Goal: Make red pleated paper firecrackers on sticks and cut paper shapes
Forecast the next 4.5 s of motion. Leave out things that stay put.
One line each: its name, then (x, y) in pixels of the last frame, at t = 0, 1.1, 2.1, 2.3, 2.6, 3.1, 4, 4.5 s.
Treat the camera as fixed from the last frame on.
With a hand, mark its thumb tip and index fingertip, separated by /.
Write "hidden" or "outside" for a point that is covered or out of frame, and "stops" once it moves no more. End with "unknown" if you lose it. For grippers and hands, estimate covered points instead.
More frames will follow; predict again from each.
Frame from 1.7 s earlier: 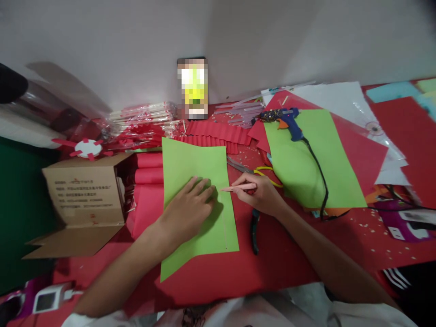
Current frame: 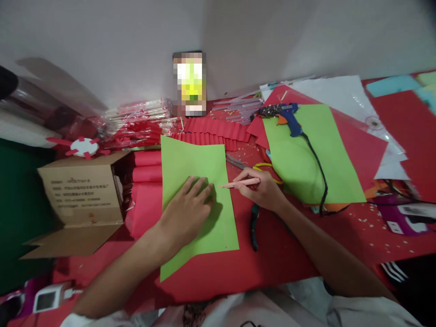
lime green paper sheet: (198, 202) (200, 211) (200, 210) (199, 211) (199, 210) (199, 209) (201, 213) (201, 215)
pink pen: (242, 183) (241, 184) (240, 178) (240, 180) (240, 181) (244, 175) (242, 176) (237, 173)
left hand: (204, 208)/(213, 198) (207, 217)/(215, 210) (207, 216)/(217, 209) (206, 216)/(216, 208) (206, 217)/(215, 208) (204, 217)/(216, 209) (203, 218)/(215, 208) (202, 211)/(217, 190)
right hand: (236, 185)/(236, 186) (235, 184)/(238, 188) (235, 179)/(235, 181) (235, 181)/(236, 183) (235, 182)/(236, 184) (238, 177)/(239, 176) (237, 177)/(236, 175) (232, 184)/(223, 178)

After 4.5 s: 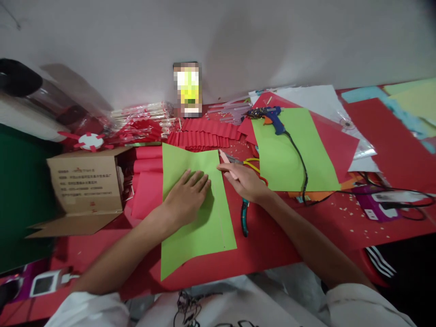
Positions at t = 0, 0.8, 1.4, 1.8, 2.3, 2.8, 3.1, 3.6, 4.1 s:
lime green paper sheet: (196, 203) (191, 219) stops
pink pen: (228, 164) (227, 184) (231, 178) (231, 180) (230, 180) (230, 180) (230, 178) (230, 177) (230, 174)
right hand: (224, 174)/(216, 169) (224, 190)/(218, 192) (226, 178)/(224, 178) (226, 181)/(226, 183) (227, 181)/(226, 183) (227, 181)/(226, 183) (227, 180)/(225, 181) (227, 178)/(225, 179) (226, 175)/(225, 176)

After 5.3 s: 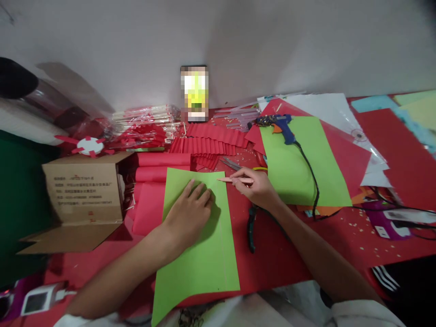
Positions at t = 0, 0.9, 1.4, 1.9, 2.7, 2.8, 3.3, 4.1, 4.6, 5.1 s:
lime green paper sheet: (198, 232) (198, 234) (199, 234) (198, 234) (199, 234) (199, 234) (199, 235) (199, 233) (197, 229) (196, 244)
pink pen: (236, 180) (237, 178) (235, 171) (234, 172) (234, 172) (234, 173) (234, 171) (236, 174) (233, 163) (230, 164)
left hand: (201, 212)/(212, 197) (200, 213)/(212, 197) (201, 213)/(212, 196) (201, 213)/(213, 198) (202, 214)/(213, 198) (202, 214)/(213, 198) (202, 214)/(213, 199) (201, 213)/(213, 198) (202, 212)/(212, 200) (199, 203)/(203, 187)
right hand: (232, 180)/(231, 180) (232, 178)/(231, 178) (231, 171)/(229, 171) (230, 171)/(228, 172) (230, 172)/(228, 172) (231, 172)/(229, 173) (230, 172)/(229, 173) (230, 173)/(231, 175) (225, 180)/(220, 175) (224, 183)/(224, 182)

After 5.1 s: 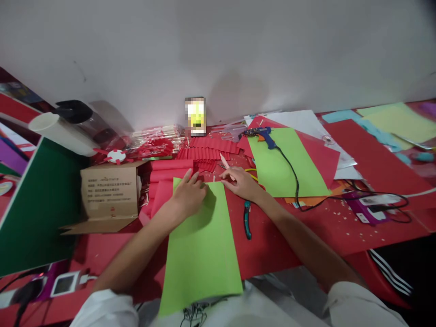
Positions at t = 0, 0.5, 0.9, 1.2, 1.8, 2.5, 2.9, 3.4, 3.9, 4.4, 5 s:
lime green paper sheet: (201, 236) (202, 247) (201, 247) stops
left hand: (202, 199)/(205, 186) (204, 205)/(209, 192) (202, 199)/(206, 189) (212, 188)/(216, 183) (213, 179)/(215, 176) (216, 170)/(218, 170) (211, 171)/(209, 171) (207, 172)/(207, 175) (202, 177)/(205, 181) (202, 175)/(205, 176) (206, 172)/(205, 174)
right hand: (223, 181)/(223, 181) (222, 183)/(217, 183) (224, 182)/(219, 183) (230, 175)/(227, 178) stops

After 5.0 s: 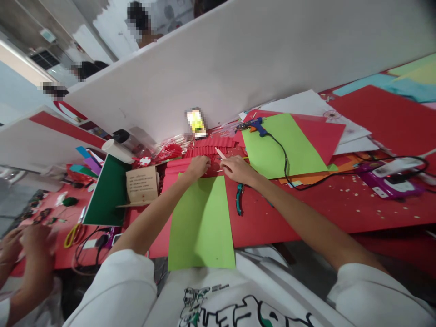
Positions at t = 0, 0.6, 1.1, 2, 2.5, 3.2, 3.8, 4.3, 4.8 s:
left hand: (207, 165)/(208, 168) (203, 169)/(208, 169) (204, 169)/(208, 171) (201, 169)/(204, 173) (201, 166)/(203, 165) (201, 167)/(205, 171) (202, 170)/(204, 171) (162, 163)/(163, 163) (156, 167)/(159, 167)

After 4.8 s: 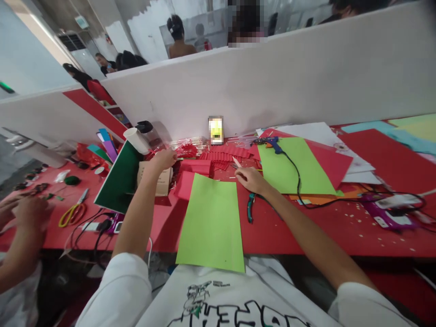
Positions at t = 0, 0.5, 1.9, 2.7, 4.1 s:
lime green paper sheet: (213, 222) (214, 223) (250, 171) (236, 176) (234, 154)
left hand: (173, 162)/(175, 162) (216, 184)/(221, 179) unknown
right hand: (237, 176)/(235, 177) (234, 188)/(236, 185) (262, 166)/(262, 155) (256, 164)/(258, 161) (252, 161)/(252, 154)

